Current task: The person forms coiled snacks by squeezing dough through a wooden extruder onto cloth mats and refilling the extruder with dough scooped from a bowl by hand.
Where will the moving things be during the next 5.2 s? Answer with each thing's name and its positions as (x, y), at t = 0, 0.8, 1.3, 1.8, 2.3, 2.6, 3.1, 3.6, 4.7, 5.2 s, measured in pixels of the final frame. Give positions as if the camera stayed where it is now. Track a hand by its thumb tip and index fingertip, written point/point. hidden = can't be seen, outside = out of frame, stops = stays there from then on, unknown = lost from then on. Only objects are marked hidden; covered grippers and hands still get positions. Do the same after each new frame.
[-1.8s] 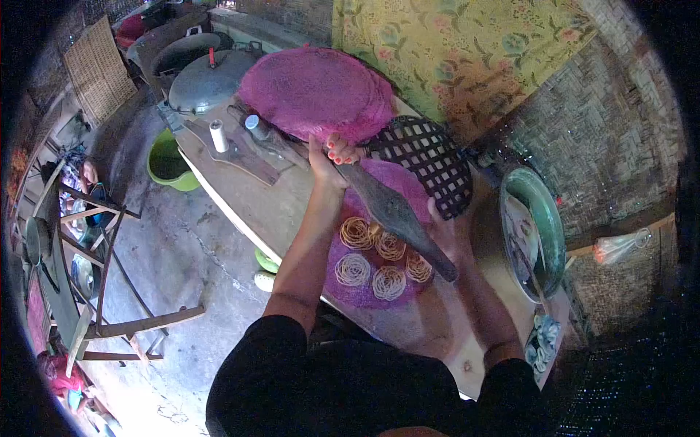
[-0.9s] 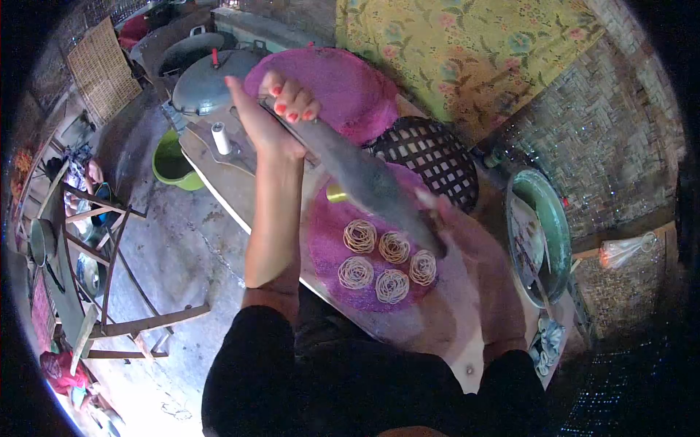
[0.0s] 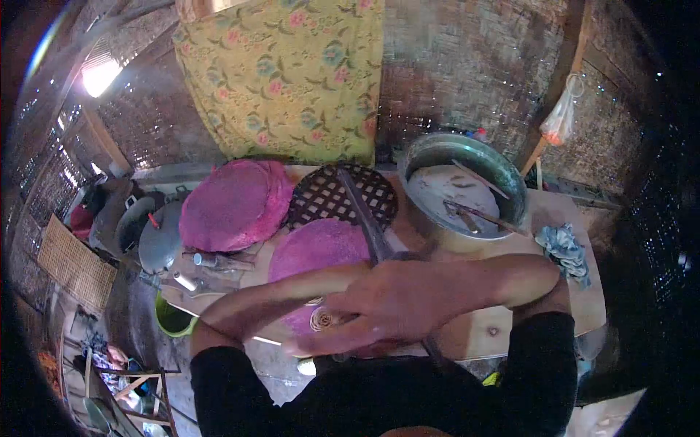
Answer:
wooden extruder half with brass barrel: (392, 268) (266, 182) (210, 190) (165, 233) (349, 184) (374, 187) (275, 195) (326, 189) (268, 313) (255, 278)
wooden extruder half with white plunger: (399, 262) (395, 157) (270, 205) (218, 248) (272, 196) (263, 223) (251, 262) (249, 259) (306, 275) (257, 243)
pink-handled dough spatula: (483, 216) (483, 216) (480, 178) (463, 183) (446, 180) (394, 188) (369, 175) (384, 196) (464, 212) (464, 212)
left hand: (395, 301)/(401, 296) (297, 173)/(301, 151) (234, 193)/(228, 183) (188, 231)/(190, 234) (348, 185)/(338, 158) (380, 203)/(375, 173) (298, 201)/(287, 183) (324, 196)/(322, 178) (283, 315)/(269, 298) (269, 309)/(276, 279)
right hand: (342, 349)/(306, 305) (485, 173)/(483, 165) (501, 181)/(501, 181) (459, 179)/(456, 175) (501, 169)/(485, 161) (439, 197)/(427, 178) (441, 207)/(420, 185) (422, 218)/(415, 207) (303, 317)/(310, 233) (257, 297)/(263, 224)

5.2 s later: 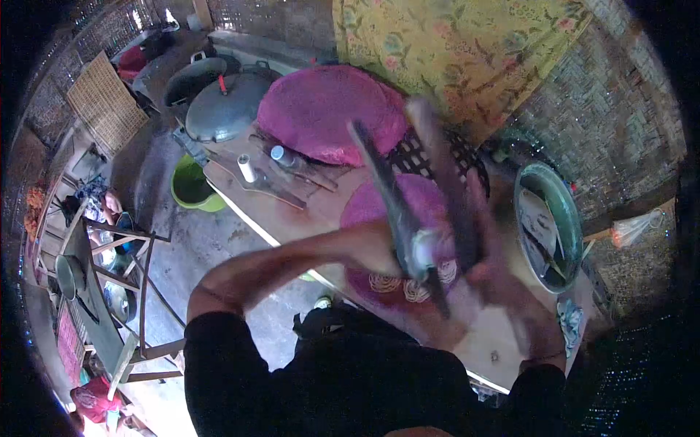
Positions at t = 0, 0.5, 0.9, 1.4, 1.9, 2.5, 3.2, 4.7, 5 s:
wooden extruder half with brass barrel: (411, 243) (372, 233) (360, 236) (365, 240) (374, 247) (370, 242) (368, 204) (384, 209) (376, 194)
wooden extruder half with white plunger: (459, 219) (402, 215) (376, 218) (379, 218) (389, 231) (377, 225) (384, 186) (390, 194) (380, 180)
left hand: (417, 286)/(436, 255) (318, 128)/(353, 134) (295, 156)/(321, 157) (295, 145)/(317, 151) (313, 161)/(333, 168) (294, 170)/(303, 177) (301, 123)/(324, 131) (313, 134)/(324, 143) (293, 124)/(304, 134)
right hand: (443, 285)/(460, 194) (439, 236)/(404, 260) (401, 231)/(390, 263) (415, 234)/(408, 271) (421, 245)/(408, 275) (382, 233)/(366, 251) (415, 201)/(400, 234) (406, 200)/(383, 205) (381, 219)/(369, 209)

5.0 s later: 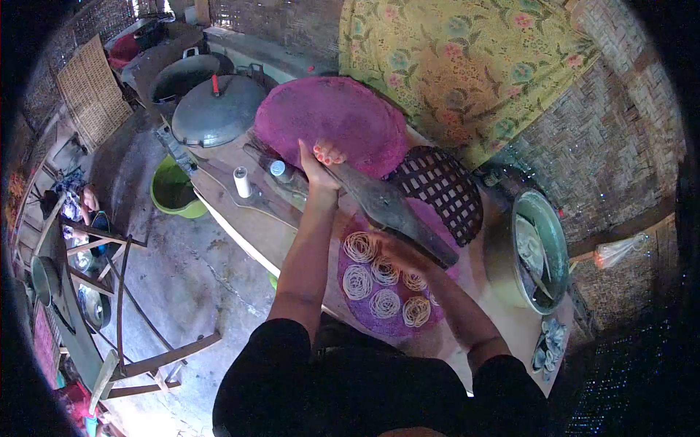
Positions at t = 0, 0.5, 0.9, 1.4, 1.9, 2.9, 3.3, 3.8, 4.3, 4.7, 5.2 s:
wooden extruder half with brass barrel: (385, 222) (400, 216) (412, 220) (414, 225) (427, 235) (429, 219) (444, 313) (470, 315) (499, 219) (436, 122) (365, 143)
wooden extruder half with white plunger: (390, 208) (413, 204) (423, 211) (426, 216) (436, 223) (440, 201) (445, 291) (577, 316) (580, 289) (488, 205) (377, 201)
pink-handled dough spatula: (535, 277) (535, 277) (535, 277) (535, 277) (535, 277) (535, 277) (535, 277) (535, 277) (535, 277) (535, 277) (542, 264)
left hand: (300, 139)/(313, 152) (333, 127)/(355, 145) (345, 137)/(370, 149) (348, 137)/(372, 150) (362, 151)/(375, 165) (393, 221)/(397, 203) (438, 331)/(437, 328) (452, 327)/(461, 313) (517, 251)/(518, 235) (472, 157)/(457, 127) (403, 163)/(381, 142)
right hand: (384, 246)/(372, 235) (442, 218)/(424, 239) (446, 230)/(443, 234) (454, 229)/(447, 238) (470, 225)/(440, 230) (477, 257)/(484, 220) (476, 255)/(455, 246) (551, 327)/(589, 301) (620, 304)/(622, 295) (541, 278)/(551, 275) (543, 279)/(546, 277)

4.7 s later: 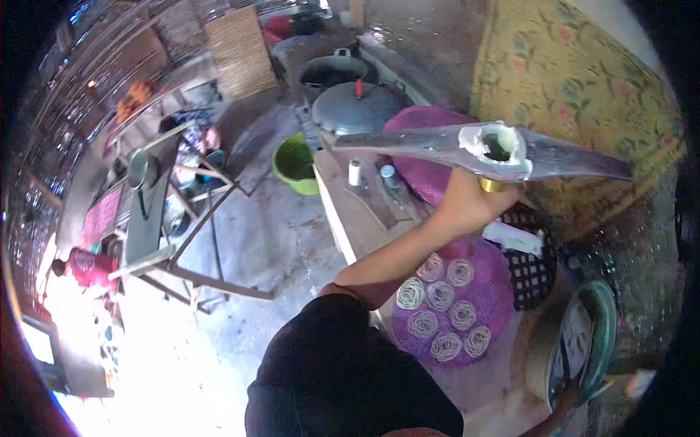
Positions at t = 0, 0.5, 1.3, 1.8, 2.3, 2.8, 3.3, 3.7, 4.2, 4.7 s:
wooden extruder half with brass barrel: (494, 151) (446, 159) (334, 137) (355, 151) (544, 260) (523, 267) (540, 234) (539, 232) (521, 185) (412, 126)
wooden extruder half with white plunger: (523, 235) (447, 214) (388, 199) (397, 203) (486, 199) (439, 204) (419, 212) (445, 215) (485, 239) (461, 257)
pink-handled dough spatula: (565, 358) (577, 352) (592, 344) (578, 351) (563, 326) (529, 288) (539, 222) (545, 246) (565, 363) (561, 376)
left hand: (518, 187)/(511, 160) (471, 185)/(459, 163) (350, 154)/(353, 146) (379, 164)/(373, 151) (542, 255)/(551, 239) (529, 257)/(537, 236) (553, 235)/(551, 217) (544, 208)/(548, 201) (534, 203)/(532, 179) (426, 136)/(429, 145)
right hand: (572, 377)/(582, 379) (573, 378)/(577, 379) (595, 354)/(599, 343) (583, 359)/(583, 353) (594, 375)/(593, 361) (548, 347)/(559, 320) (529, 323)/(559, 294) (544, 341)/(565, 308) (568, 389)/(575, 381) (554, 412)/(551, 395)

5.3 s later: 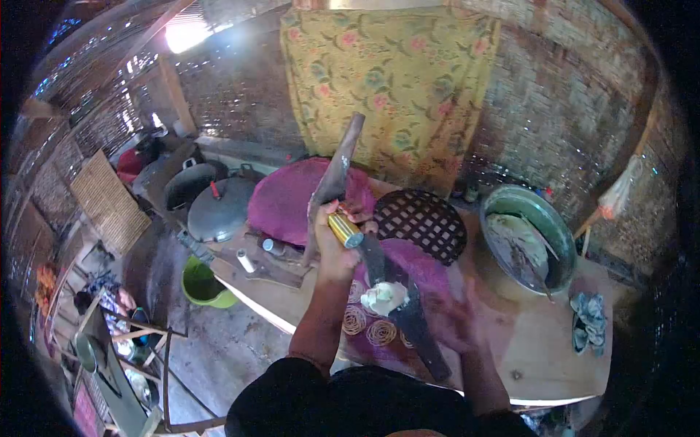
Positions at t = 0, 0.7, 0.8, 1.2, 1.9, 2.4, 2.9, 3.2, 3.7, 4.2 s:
wooden extruder half with brass barrel: (329, 197) (400, 262) (398, 264) (395, 282) (410, 283) (430, 253) (408, 243) (415, 239) (428, 247) (427, 249)
wooden extruder half with white plunger: (394, 295) (487, 253) (489, 247) (448, 262) (451, 262) (447, 236) (418, 227) (423, 225) (435, 235) (430, 237)
left hand: (332, 205)/(338, 213) (409, 274)/(412, 251) (409, 278)/(410, 255) (394, 310)/(408, 287) (380, 201)/(422, 184) (389, 186)/(412, 185) (361, 188)/(377, 186) (364, 185)/(380, 184) (380, 192)/(396, 194) (373, 199)/(376, 201)
right hand: (467, 282)/(430, 284) (477, 255)/(475, 243) (465, 262)/(481, 235) (434, 313)/(456, 244) (475, 304)/(435, 303) (468, 249)/(449, 276) (437, 240)/(436, 266) (442, 238)/(447, 262) (455, 248)/(458, 271) (444, 237)/(422, 248)

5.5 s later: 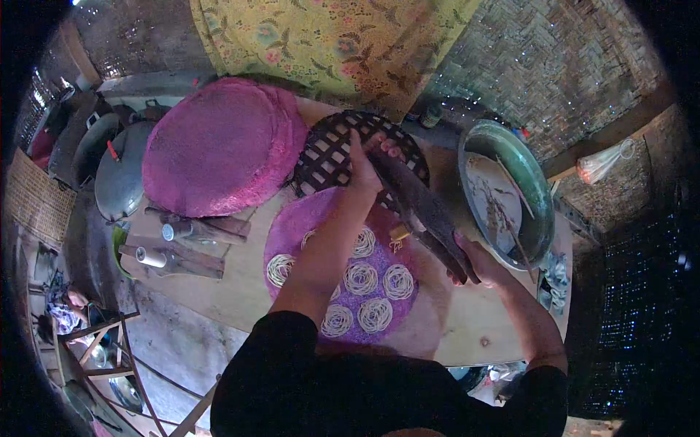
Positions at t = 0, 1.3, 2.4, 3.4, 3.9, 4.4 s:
wooden extruder half with brass barrel: (415, 224) (426, 235) (353, 185) (370, 192) (346, 177) (296, 199)
wooden extruder half with white plunger: (428, 209) (434, 220) (365, 171) (376, 176) (350, 161) (305, 181)
left hand: (350, 130)/(377, 141) (356, 146)/(372, 154) (268, 110)/(297, 113) (287, 118)/(300, 125) (238, 113)/(253, 120) (200, 136)/(225, 137)
right hand: (461, 233)/(449, 264) (464, 234)/(426, 240) (400, 178)/(400, 215) (427, 173)/(394, 206) (376, 181)/(342, 205) (346, 180)/(350, 222)

